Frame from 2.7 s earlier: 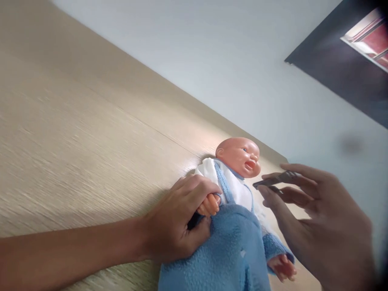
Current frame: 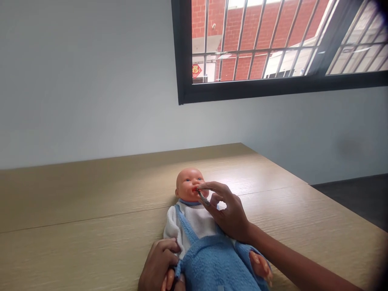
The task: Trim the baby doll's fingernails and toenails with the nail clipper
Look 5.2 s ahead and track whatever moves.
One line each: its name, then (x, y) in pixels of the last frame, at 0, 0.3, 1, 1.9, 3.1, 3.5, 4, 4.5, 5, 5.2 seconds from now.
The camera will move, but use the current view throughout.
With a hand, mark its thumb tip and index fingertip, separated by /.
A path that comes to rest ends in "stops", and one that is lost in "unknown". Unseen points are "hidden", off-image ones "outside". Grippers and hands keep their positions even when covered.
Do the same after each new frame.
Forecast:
metal nail clipper: (204, 198) (203, 199) (202, 196) (203, 198) (207, 190) (208, 190) (208, 192) (205, 189) stops
right hand: (204, 197)/(202, 187) (204, 197)/(200, 189) (204, 196)/(197, 190) (202, 195)/(197, 189) (202, 189)/(198, 182) (202, 189)/(200, 184) (200, 191)/(200, 189) (202, 190)/(199, 184) (206, 193)/(198, 187) (205, 194)/(196, 183)

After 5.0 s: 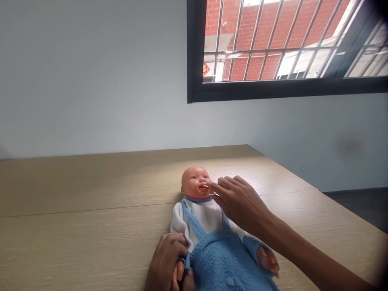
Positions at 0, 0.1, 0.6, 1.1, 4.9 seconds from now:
metal nail clipper: (211, 191) (211, 190) (191, 246) (184, 274) hidden
left hand: (180, 267)/(187, 260) (180, 267)/(187, 260) (169, 255)/(182, 242) (174, 252)/(182, 267) unknown
right hand: (213, 192)/(206, 186) (212, 193)/(204, 182) (197, 263)/(175, 237) (185, 279)/(183, 278) unknown

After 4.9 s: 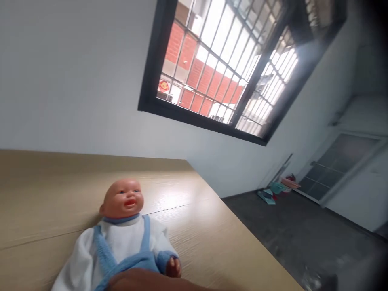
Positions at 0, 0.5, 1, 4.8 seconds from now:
metal nail clipper: hidden (136, 210) (141, 203) hidden

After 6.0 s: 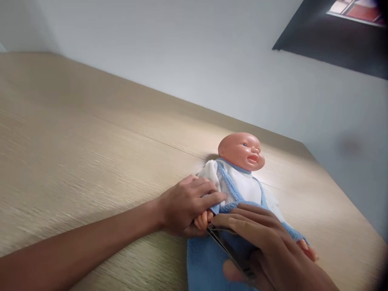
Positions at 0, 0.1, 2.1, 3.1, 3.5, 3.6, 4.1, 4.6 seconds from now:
metal nail clipper: (229, 250) (229, 243) hidden (229, 241) (230, 242) (229, 242) (235, 234) (234, 228)
left hand: (213, 223)/(225, 202) (213, 222)/(223, 204) (215, 207)/(220, 205) (217, 209)/(219, 206) (217, 210)/(220, 206) (218, 210)/(220, 206) (226, 218)/(220, 206) (225, 217)/(220, 206)
right hand: (225, 268)/(218, 225) (227, 258)/(217, 225) unknown

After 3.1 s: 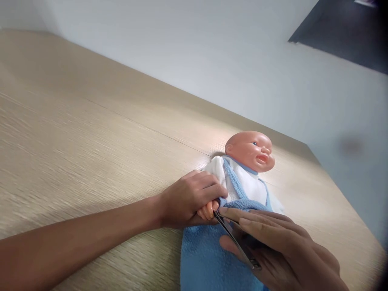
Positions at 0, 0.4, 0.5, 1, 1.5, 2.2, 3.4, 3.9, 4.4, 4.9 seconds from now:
metal nail clipper: (236, 239) (237, 240) (236, 240) (242, 233) (239, 225) (245, 224) (248, 226) (245, 226) (242, 222) (246, 229)
left hand: (221, 205)/(223, 202) (221, 206)/(223, 202) (223, 207)/(224, 202) (231, 215)/(224, 202) stops
right hand: (224, 238)/(232, 224) (227, 237)/(230, 225) (224, 237)/(228, 222) (229, 229)/(233, 210) (224, 218)/(231, 204) (236, 217)/(239, 207) (233, 217)/(234, 207) (230, 217)/(234, 203) (233, 217)/(236, 207) (231, 218)/(233, 206)

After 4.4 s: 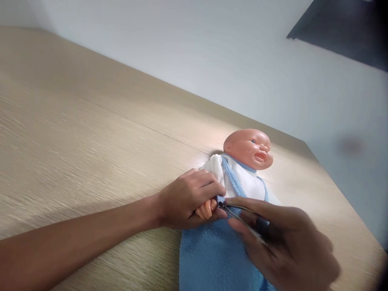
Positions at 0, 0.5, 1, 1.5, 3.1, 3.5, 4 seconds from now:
metal nail clipper: (241, 220) (244, 227) (247, 223) (240, 225) (239, 242) (236, 237) (231, 241)
left hand: (230, 212)/(223, 200) (229, 211)/(222, 201) (229, 212)/(222, 200) (227, 209)/(222, 201) (215, 203)/(222, 200) stops
right hand: (231, 216)/(234, 205) (229, 217)/(232, 205) (224, 207)/(225, 192) (225, 214)/(230, 202) (224, 232)/(240, 222) (220, 233)/(227, 223) (221, 238)/(226, 226)

